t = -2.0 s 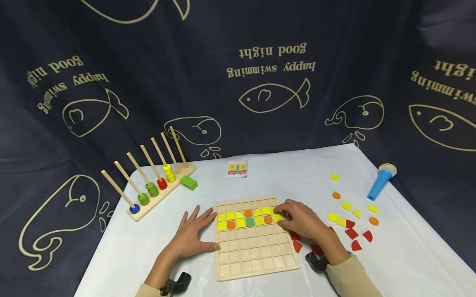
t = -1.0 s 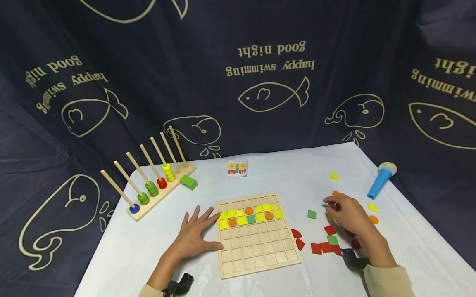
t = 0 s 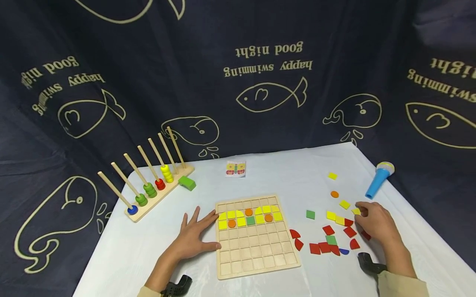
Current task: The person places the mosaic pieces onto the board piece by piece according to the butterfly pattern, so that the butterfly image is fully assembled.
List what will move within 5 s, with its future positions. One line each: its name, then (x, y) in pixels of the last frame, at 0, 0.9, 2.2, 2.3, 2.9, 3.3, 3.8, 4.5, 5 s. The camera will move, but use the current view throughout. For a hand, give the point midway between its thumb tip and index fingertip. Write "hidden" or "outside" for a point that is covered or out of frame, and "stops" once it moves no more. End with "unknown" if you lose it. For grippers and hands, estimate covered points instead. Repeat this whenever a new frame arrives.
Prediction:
yellow quarter-circle tile: (356, 211) (349, 210) (290, 207) (283, 208) (252, 220) (236, 229) (224, 235) stops
right hand: (359, 213) (351, 212) (291, 210) (284, 210) (252, 223) (236, 230) (224, 236) (228, 235) (251, 227)

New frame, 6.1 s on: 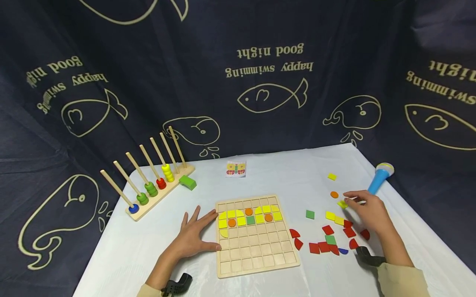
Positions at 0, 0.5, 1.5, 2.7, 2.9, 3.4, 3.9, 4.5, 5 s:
yellow square tile: (369, 207) (369, 207) (358, 211) (308, 209) (297, 211) (268, 218) (247, 227) (233, 233) (233, 232)
right hand: (346, 198) (366, 207) (353, 211) (312, 212) (301, 213) (272, 219) (250, 230) (237, 234) (244, 229)

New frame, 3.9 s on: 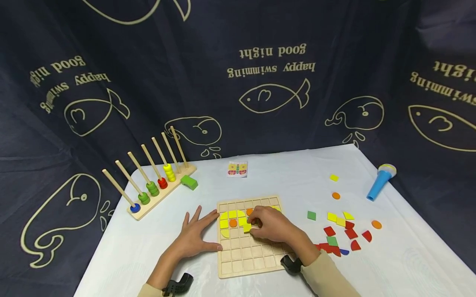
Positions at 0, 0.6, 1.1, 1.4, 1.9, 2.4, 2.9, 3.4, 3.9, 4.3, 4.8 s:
yellow square tile: (248, 228) (234, 233) stops
yellow square tile: (332, 217) (332, 217) (332, 217) (332, 217) (332, 217) (332, 217) (327, 216) (314, 216) (290, 218) (268, 223) (251, 226)
right hand: (251, 230) (238, 234) (245, 229) (267, 224) (315, 213) (336, 219) (328, 220) (315, 218) (291, 221) (268, 225) (252, 229)

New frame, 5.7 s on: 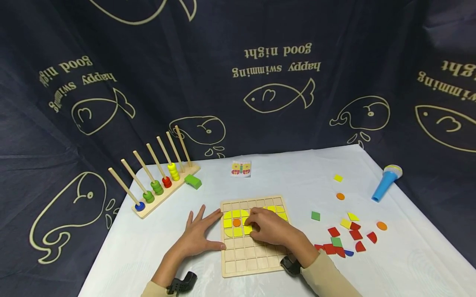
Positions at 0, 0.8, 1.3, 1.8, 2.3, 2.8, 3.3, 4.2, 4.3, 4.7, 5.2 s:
green square tile: (315, 216) (315, 216) (315, 216) (315, 216) (315, 216) (315, 216) (315, 216) (301, 218) (297, 219) (287, 220) (275, 224)
right hand: (249, 232) (249, 234) (251, 232) (289, 219) (331, 218) (338, 223) (316, 218) (302, 221) (299, 221) (288, 222) (276, 225)

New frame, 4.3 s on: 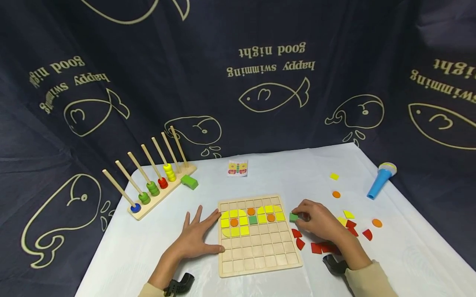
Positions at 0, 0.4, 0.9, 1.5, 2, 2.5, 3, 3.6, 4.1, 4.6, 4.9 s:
green square tile: (294, 218) (283, 219) (271, 223) (258, 227) (255, 230) stops
right hand: (295, 220) (285, 221) (273, 224) (259, 229) (256, 231) (264, 223) (297, 196) (326, 179) (334, 180) (336, 184) (333, 186)

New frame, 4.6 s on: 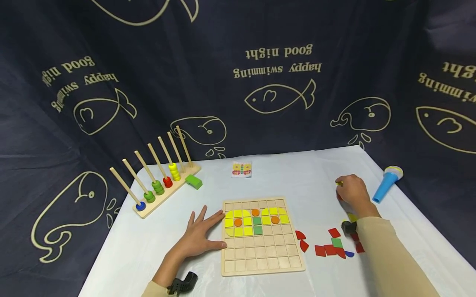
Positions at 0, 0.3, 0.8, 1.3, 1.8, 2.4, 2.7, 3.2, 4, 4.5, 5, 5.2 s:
yellow square tile: (339, 183) (337, 185) (333, 191) (326, 195) (310, 204) (292, 216) (285, 221) (272, 228) (266, 230) stops
right hand: (340, 187) (338, 188) (334, 193) (325, 197) (310, 204) (292, 217) (284, 223) (271, 230) (266, 232) (286, 222) (314, 221) (324, 222)

